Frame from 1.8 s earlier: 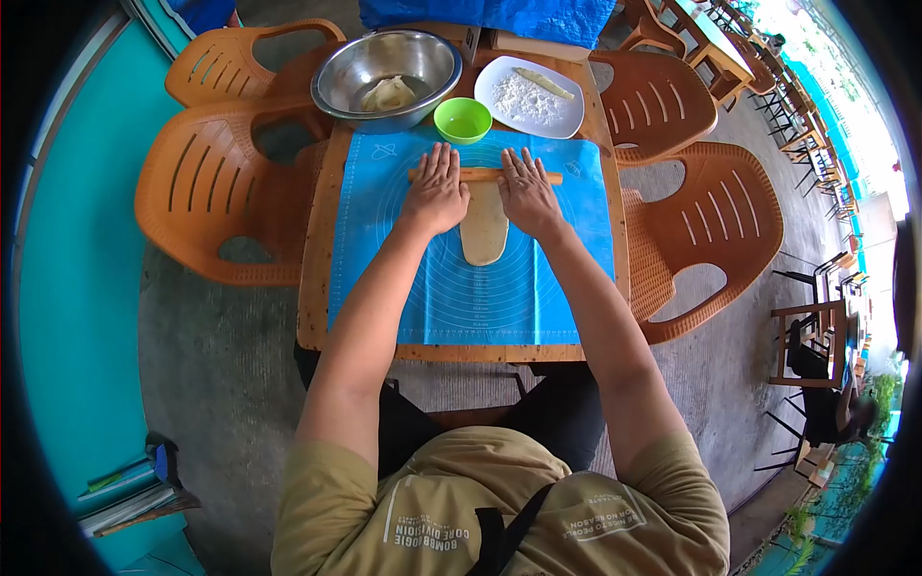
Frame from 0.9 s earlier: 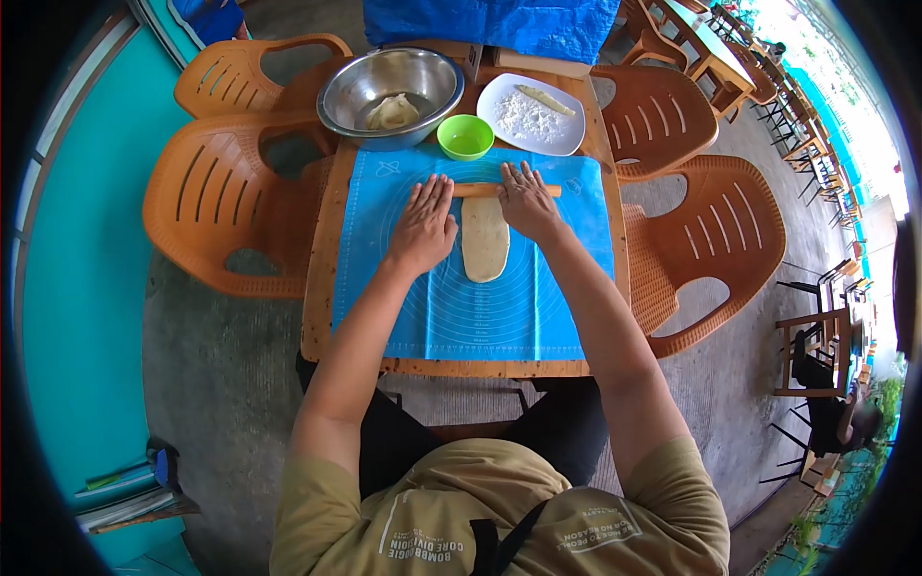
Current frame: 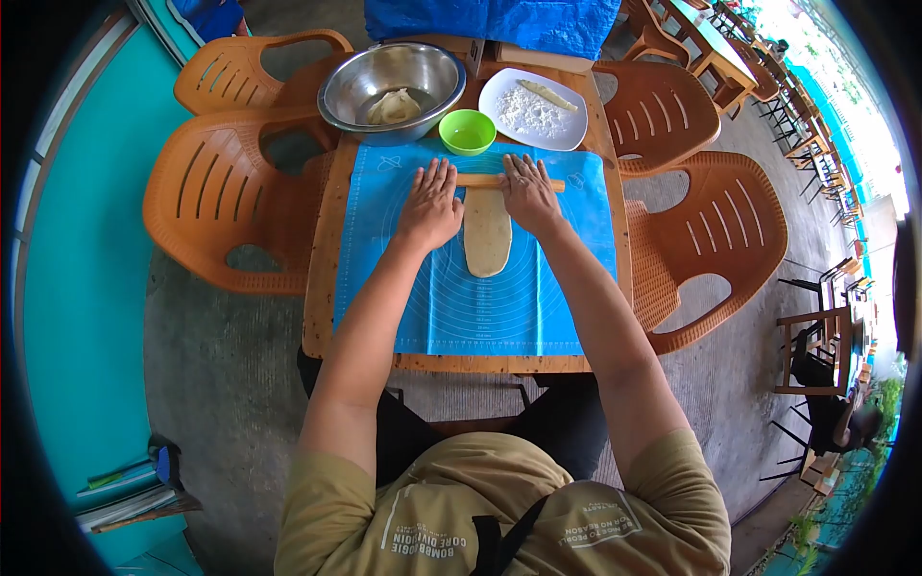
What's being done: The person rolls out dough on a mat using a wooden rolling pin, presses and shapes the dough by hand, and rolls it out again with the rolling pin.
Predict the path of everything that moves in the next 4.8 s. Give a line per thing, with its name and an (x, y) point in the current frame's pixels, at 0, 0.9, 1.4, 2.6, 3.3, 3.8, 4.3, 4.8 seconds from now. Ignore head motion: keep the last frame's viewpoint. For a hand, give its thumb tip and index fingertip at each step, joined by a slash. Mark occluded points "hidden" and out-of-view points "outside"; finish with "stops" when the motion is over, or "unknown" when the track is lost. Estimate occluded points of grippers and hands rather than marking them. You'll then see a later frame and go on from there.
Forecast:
wooden rolling pin: (490, 181) (490, 182) (489, 177) (488, 186) (490, 193) (492, 201) (493, 210) (494, 220)
right hand: (502, 171)/(508, 152) (503, 174)/(508, 158) (508, 174)/(510, 160) (515, 192)/(512, 171) (499, 193)/(481, 169) (522, 212)/(508, 181) (516, 220)/(510, 185) (526, 239)/(514, 208)

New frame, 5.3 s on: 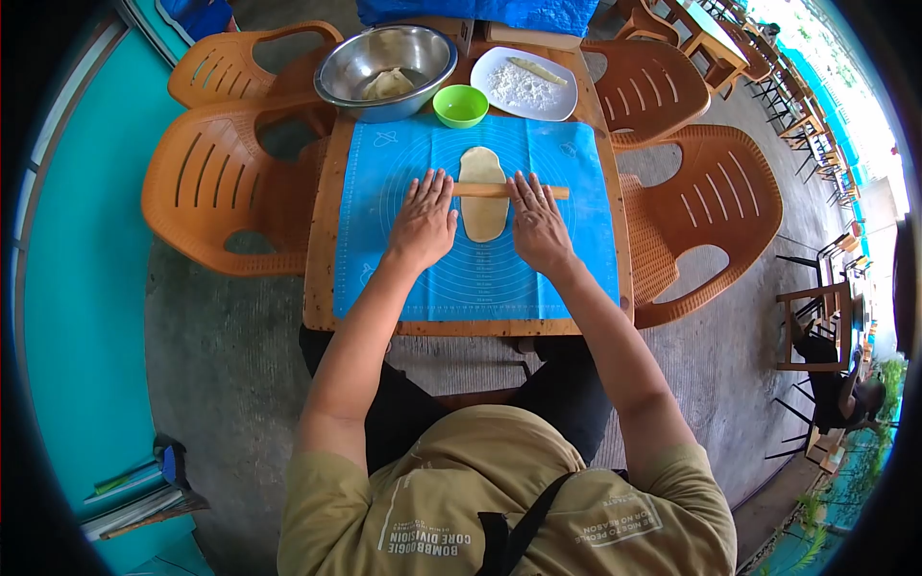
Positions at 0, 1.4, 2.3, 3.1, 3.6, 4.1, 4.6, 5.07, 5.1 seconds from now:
wooden rolling pin: (493, 190) (493, 205) (493, 219) (493, 229) (493, 234) (496, 249) (495, 263) stops
left hand: (453, 206)/(445, 173) (458, 222)/(450, 188) (463, 248)/(450, 199) (470, 256)/(449, 207) (472, 249)/(450, 201) (472, 282)/(453, 230) (465, 300)/(451, 251) (461, 289)/(452, 252) (460, 288)/(452, 251)
right hand: (521, 211)/(513, 174) (514, 223)/(512, 189) (513, 241)/(518, 204) (513, 252)/(515, 215) (509, 251)/(511, 213) (512, 279)/(515, 239) (523, 277)/(519, 246) (517, 279)/(515, 259) (516, 278)/(515, 259)

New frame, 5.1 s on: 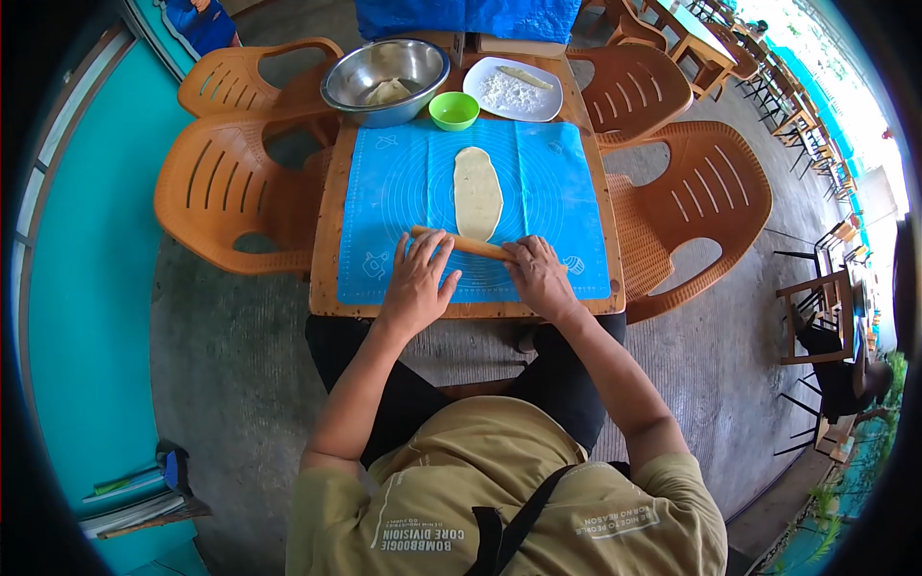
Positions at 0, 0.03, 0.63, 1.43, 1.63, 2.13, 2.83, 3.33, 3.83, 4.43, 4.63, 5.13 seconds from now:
wooden rolling pin: (484, 249) (485, 248) (480, 241) (496, 230) (499, 229) (506, 225) (511, 215) (487, 206) (502, 201) (508, 191) (504, 189) (509, 184)
left hand: (456, 269)/(447, 235) (455, 267)/(447, 233) (461, 232)/(455, 205) (492, 203)/(491, 183) (477, 181)/(484, 164) (491, 194)/(487, 173) (474, 176)/(479, 161) (462, 199)/(454, 176) (476, 184)/(472, 161) (478, 171)/(475, 146) (468, 193)/(466, 167) (481, 176)/(476, 155)
right hand: (508, 260)/(505, 241) (507, 259)/(505, 241) (499, 264)/(493, 240) (503, 257)/(500, 221) (507, 256)/(505, 222) (510, 245)/(519, 211) (525, 231)/(528, 215) (505, 218)/(504, 203) (503, 211)/(509, 180) (510, 199)/(517, 170) (505, 211)/(509, 182) (512, 198)/(518, 171)

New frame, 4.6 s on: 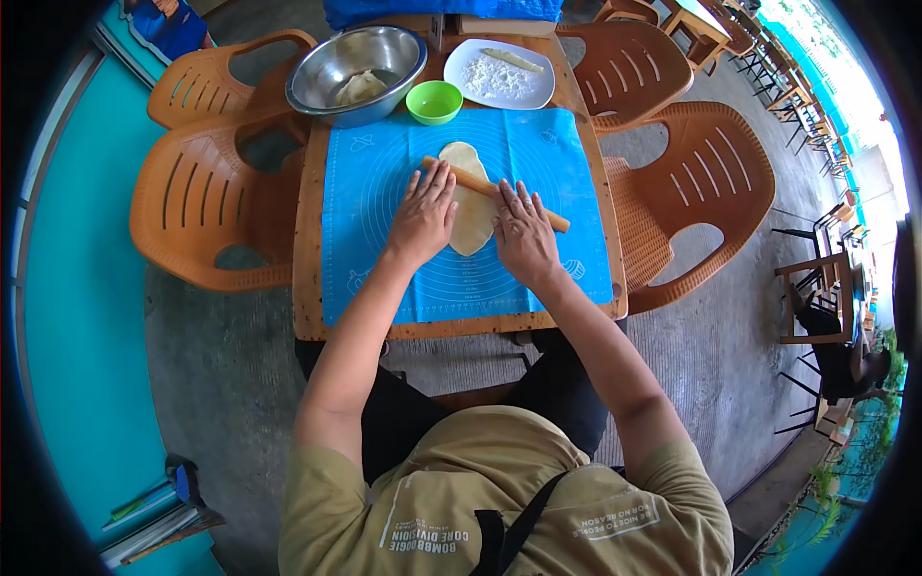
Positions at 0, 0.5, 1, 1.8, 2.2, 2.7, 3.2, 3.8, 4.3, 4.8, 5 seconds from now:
wooden rolling pin: (494, 192) (500, 184) (509, 182) (510, 178) (518, 177) (519, 171) (498, 185) (514, 180) (529, 173) (487, 205) (482, 202)
left hand: (454, 197)/(450, 168) (468, 177)/(462, 152) (484, 162)/(478, 139) (458, 164)/(467, 139) (473, 152)/(481, 129) (451, 160)/(455, 134) (455, 176)/(459, 147) (503, 151)/(497, 132) (467, 131)/(473, 128) (453, 249)/(448, 225) (478, 292)/(474, 266)
right hand: (496, 217)/(500, 183) (504, 200)/(510, 169) (508, 190)/(520, 158) (505, 192)/(507, 161) (513, 177)/(518, 152) (516, 168)/(520, 152) (497, 185)/(498, 175) (516, 177)/(515, 164) (530, 177)/(535, 168) (483, 212)/(489, 184) (477, 199)/(478, 166)

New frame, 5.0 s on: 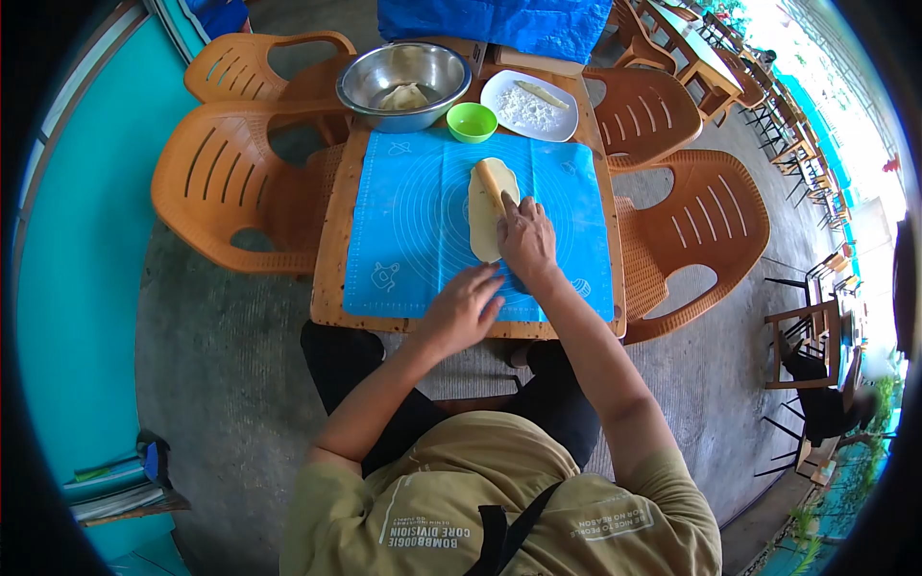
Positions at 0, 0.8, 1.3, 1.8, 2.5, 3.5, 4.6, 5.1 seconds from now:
wooden rolling pin: (509, 216) (501, 224) (498, 229) (483, 230) (470, 234) (442, 239) (510, 213) (513, 215)
left hand: (498, 294)/(497, 270) (484, 319)/(486, 294) (310, 208)/(307, 206) (314, 208)/(309, 204) (311, 208)/(311, 208) (313, 207)/(313, 208) (355, 192)/(341, 177) (481, 193)/(475, 172)
right hand: (504, 213)/(509, 184) (491, 205)/(489, 180) (461, 204)/(473, 168) (430, 218)/(444, 177) (422, 209)/(440, 169) (397, 217)/(413, 176) (516, 194)/(514, 173) (524, 187)/(533, 168)

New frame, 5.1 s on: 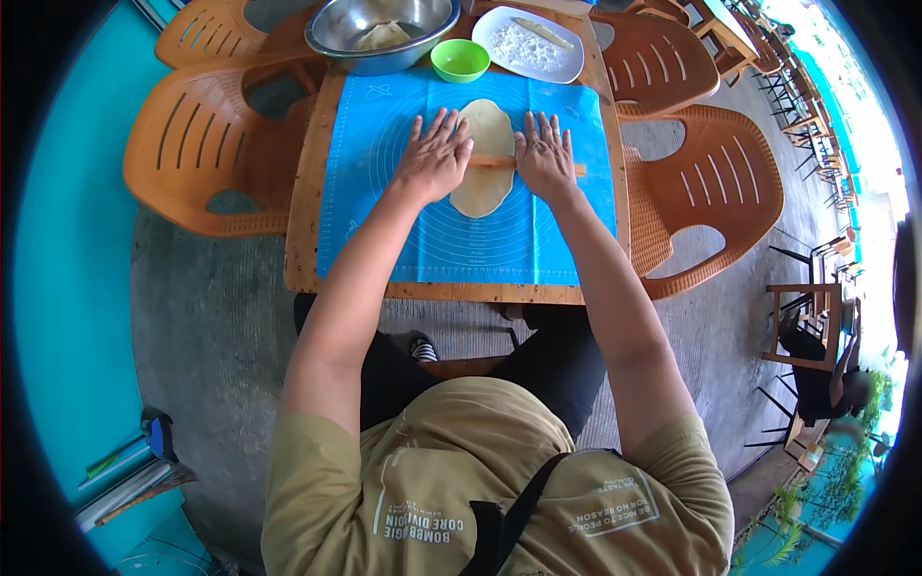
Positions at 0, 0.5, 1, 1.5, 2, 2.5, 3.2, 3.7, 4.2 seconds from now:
wooden rolling pin: (507, 163) (509, 175) (510, 190) (512, 206) (511, 223) (503, 211) (511, 191) (510, 168) (504, 155)
left hand: (470, 138)/(463, 115) (468, 165)/(459, 135) (468, 203)/(463, 163) unknown
right hand: (520, 132)/(532, 111) (524, 150)/(532, 126) (527, 178)/(538, 150) (535, 207)/(543, 175) (544, 227)/(546, 200) (543, 220)/(540, 199) (484, 213)/(501, 170) (488, 158)/(502, 130) (493, 170)/(508, 134)

